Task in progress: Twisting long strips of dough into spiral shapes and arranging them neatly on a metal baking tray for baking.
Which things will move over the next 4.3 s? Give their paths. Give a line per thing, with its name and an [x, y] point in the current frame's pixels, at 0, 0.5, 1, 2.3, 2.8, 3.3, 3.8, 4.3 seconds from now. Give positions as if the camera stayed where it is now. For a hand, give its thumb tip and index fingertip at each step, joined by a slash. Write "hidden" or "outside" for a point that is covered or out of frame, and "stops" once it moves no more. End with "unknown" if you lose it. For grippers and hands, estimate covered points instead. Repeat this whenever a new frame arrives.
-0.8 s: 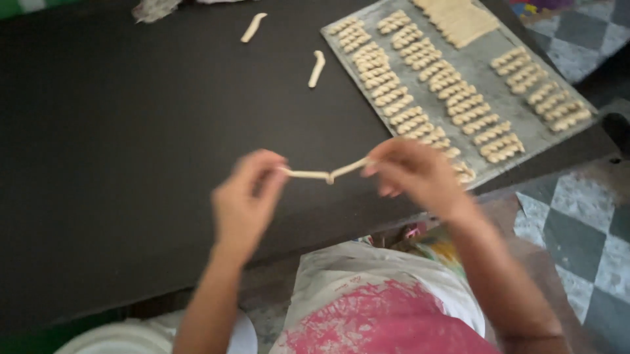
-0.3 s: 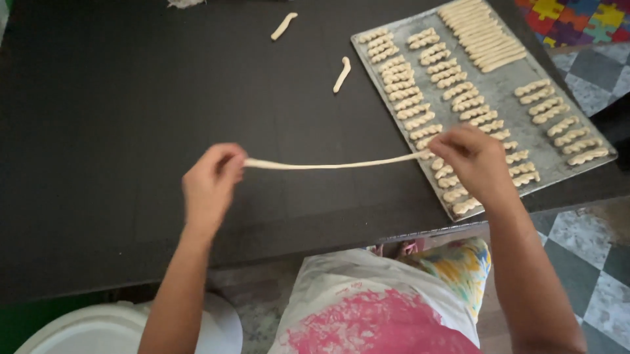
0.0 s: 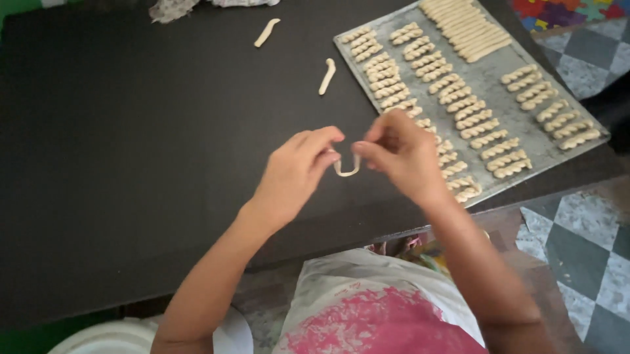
strip of pale dough: [345, 173] [359, 148] [342, 164] hidden hidden [346, 180] [383, 141] [408, 147]
left hand: [337, 153]/[340, 139] [364, 135]/[364, 129] [271, 152]/[278, 144] unknown
right hand: [359, 148]/[371, 139] [374, 158]/[372, 141] [407, 175]/[401, 178] [379, 177]/[377, 160] [367, 179]/[371, 153] [371, 175]/[366, 157] [392, 140]/[394, 116] [415, 144]/[422, 125]

